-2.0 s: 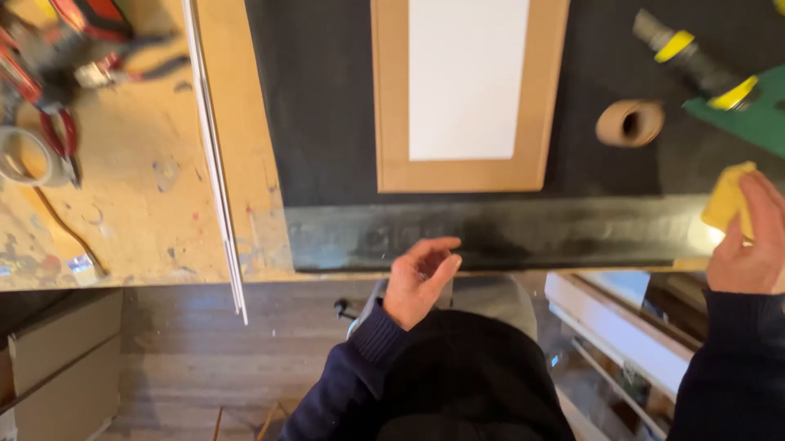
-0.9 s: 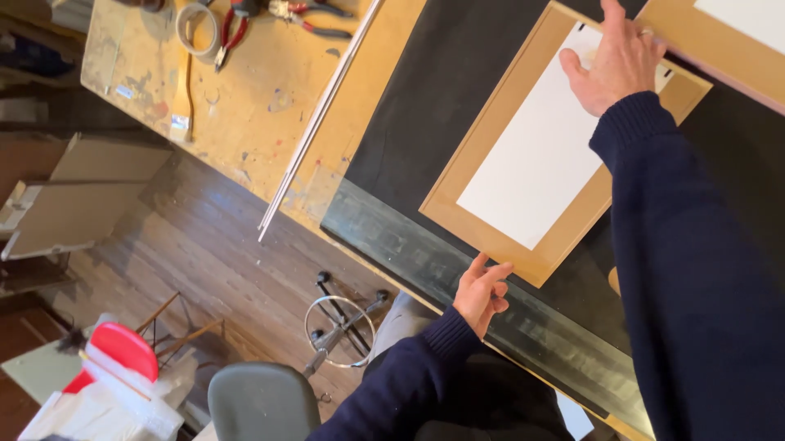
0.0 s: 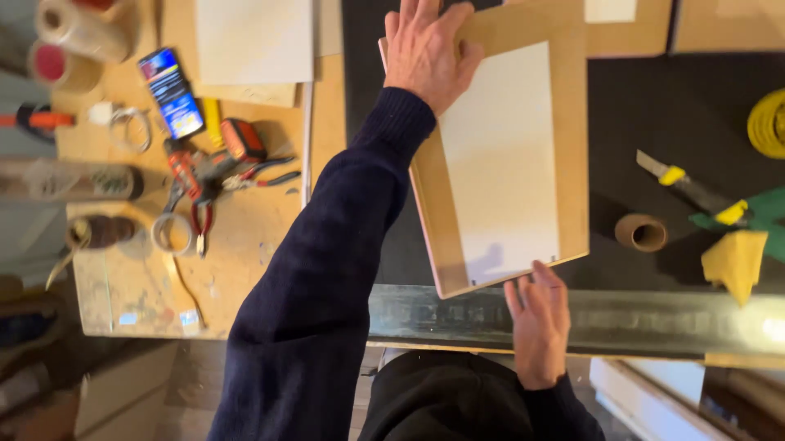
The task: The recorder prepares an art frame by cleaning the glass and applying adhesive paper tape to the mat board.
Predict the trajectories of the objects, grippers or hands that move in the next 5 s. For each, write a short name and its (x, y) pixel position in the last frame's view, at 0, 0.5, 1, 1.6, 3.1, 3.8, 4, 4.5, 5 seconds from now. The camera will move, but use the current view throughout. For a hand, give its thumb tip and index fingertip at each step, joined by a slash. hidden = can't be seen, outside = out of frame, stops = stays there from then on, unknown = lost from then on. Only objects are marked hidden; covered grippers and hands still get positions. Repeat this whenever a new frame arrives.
picture frame with white backing and brown taped border: (497, 149) (485, 170) (493, 173) (491, 227) stops
roll of brown paper tape: (640, 233) (640, 233) (640, 233) (640, 233) (487, 305) (475, 282) (477, 278) (481, 277) (483, 280)
left hand: (460, 42)/(460, 12) (463, 80)/(474, 65) (447, 65)/(461, 52) (610, 276)/(612, 225) (433, 294)/(447, 290) (414, 284)/(397, 271) (413, 283)/(407, 273) stops
right hand: (535, 290)/(541, 262) (502, 276)/(498, 261) (499, 288)/(499, 272) (593, 340)/(585, 322) (473, 332)/(483, 286) (463, 299)/(463, 262) (471, 295)/(469, 259) (478, 291)/(479, 259) (482, 294)/(481, 256)

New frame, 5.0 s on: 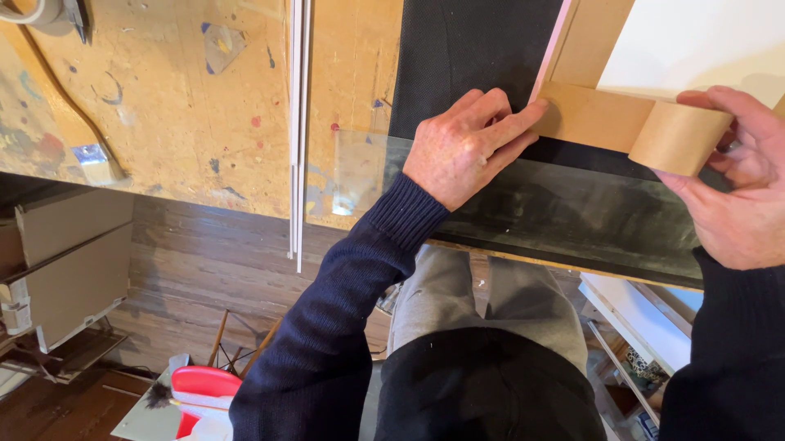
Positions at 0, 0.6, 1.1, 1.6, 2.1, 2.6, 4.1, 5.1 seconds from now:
roll of brown paper tape: (678, 138) (672, 140) (669, 142) (669, 142) (670, 142) (667, 142) (658, 144) outside
left hand: (527, 134)/(543, 99) (500, 144)/(534, 96) (517, 130)/(536, 98) (525, 130)/(535, 99) (517, 129)/(533, 98) (511, 126)/(528, 97) (517, 125)/(529, 97) (534, 123)/(555, 105)
right hand: (657, 164)/(716, 90) (656, 164)/(707, 88) (656, 170)/(710, 92) (654, 167)/(708, 92) (655, 169)/(710, 93) (659, 167)/(705, 98) (656, 180)/(686, 107) outside

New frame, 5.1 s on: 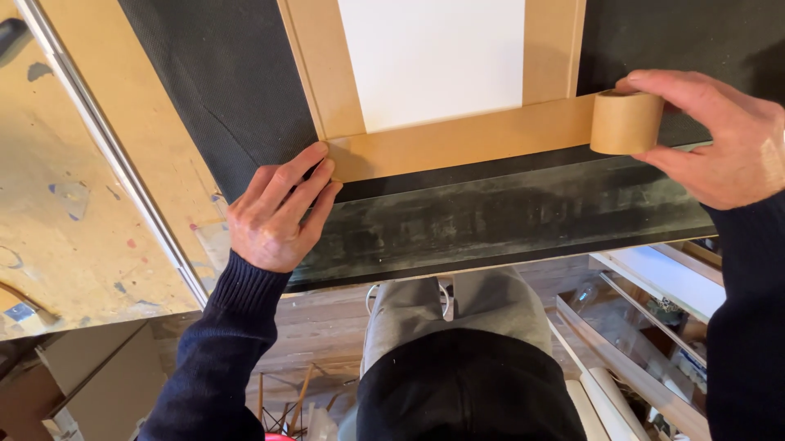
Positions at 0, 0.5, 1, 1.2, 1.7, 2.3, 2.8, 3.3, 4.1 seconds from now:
roll of brown paper tape: (626, 123) (622, 120) (621, 121) (610, 123) (584, 126) (595, 146) (626, 129) (646, 83) (689, 53)
left hand: (329, 179)/(327, 163) (327, 181)/(325, 164) (325, 180)/(323, 164) (324, 182)/(320, 165) (323, 183)/(319, 167) (335, 198)/(331, 172) (530, 153)/(548, 115) (566, 173)/(556, 135) (674, 183)/(645, 128)
right hand: (634, 148)/(636, 75) (628, 143)/(634, 75) (632, 139)/(638, 69) (625, 146)/(625, 72) (602, 158)/(599, 72) (601, 164)/(609, 87) (637, 151)/(661, 81) (684, 88)/(715, 41) (703, 131)/(708, 99)

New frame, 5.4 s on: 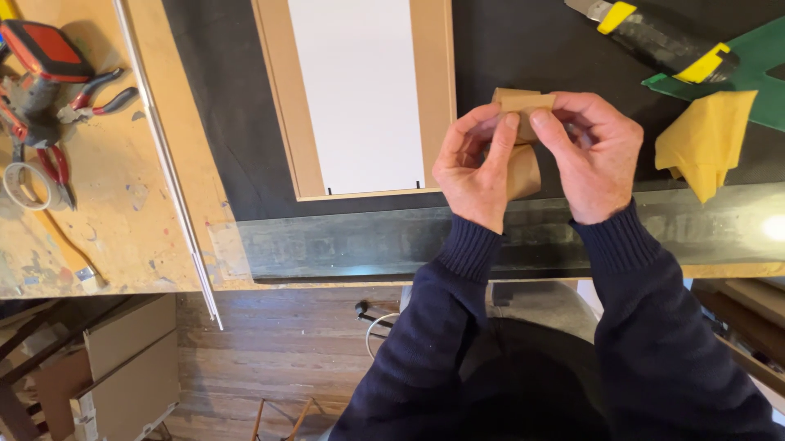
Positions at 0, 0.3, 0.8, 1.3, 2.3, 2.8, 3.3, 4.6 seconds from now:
left hand: (512, 123)/(498, 109) (511, 123)/(498, 109) (522, 119)/(518, 109) (521, 120)/(518, 110) (526, 131)/(522, 120) (534, 143)/(533, 128) (528, 138)/(525, 128) (550, 141)/(538, 130)
right hand: (538, 118)/(545, 104) (544, 121)/(548, 111) (551, 123)/(551, 112) (551, 123)/(551, 111) (551, 132)/(552, 117) (555, 131)/(568, 127) (555, 135)/(556, 124) (554, 131)/(555, 122)

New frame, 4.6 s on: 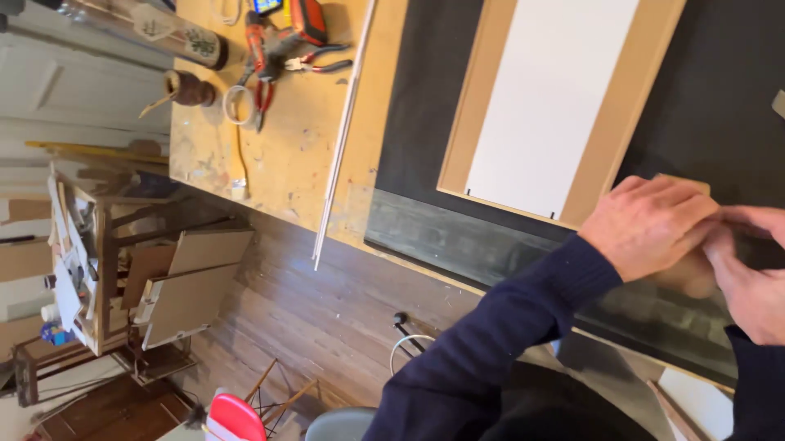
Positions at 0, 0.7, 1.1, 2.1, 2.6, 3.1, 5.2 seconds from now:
roll of brown paper tape: (687, 187) (692, 193) (678, 277) (697, 223) (689, 206) (682, 198) (683, 220)
left hand: (712, 229)/(702, 216) (704, 230)/(696, 220) (681, 240)/(689, 222) (673, 229)/(672, 220) (670, 244)/(667, 216) (676, 235)/(685, 218) (709, 239)/(708, 240)
right hand: (713, 225)/(716, 219) (735, 233)/(736, 230) (706, 245)/(719, 242) outside unknown

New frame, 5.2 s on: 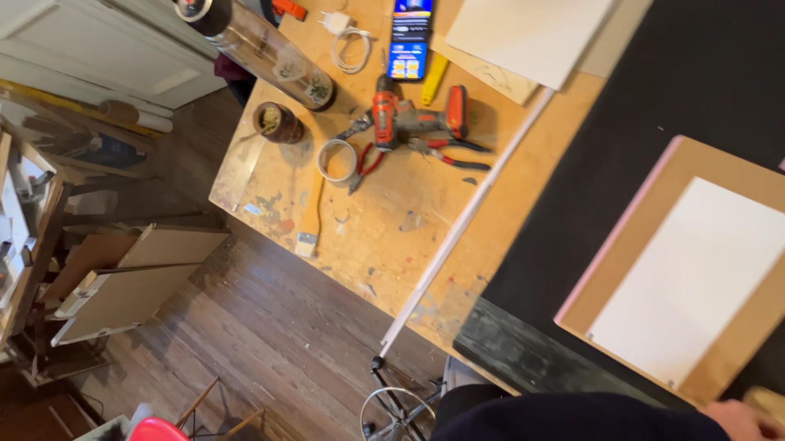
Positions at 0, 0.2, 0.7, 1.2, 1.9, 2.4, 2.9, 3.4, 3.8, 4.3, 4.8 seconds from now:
roll of brown paper tape: (765, 404) outside outside outside outside outside outside outside outside stops
left hand: outside outside (763, 417)/(758, 418) outside/(783, 407) outside outside outside outside outside outside outside
right hand: (736, 344)/(766, 318) (743, 375)/(782, 350) outside outside outside outside outside outside outside outside outside

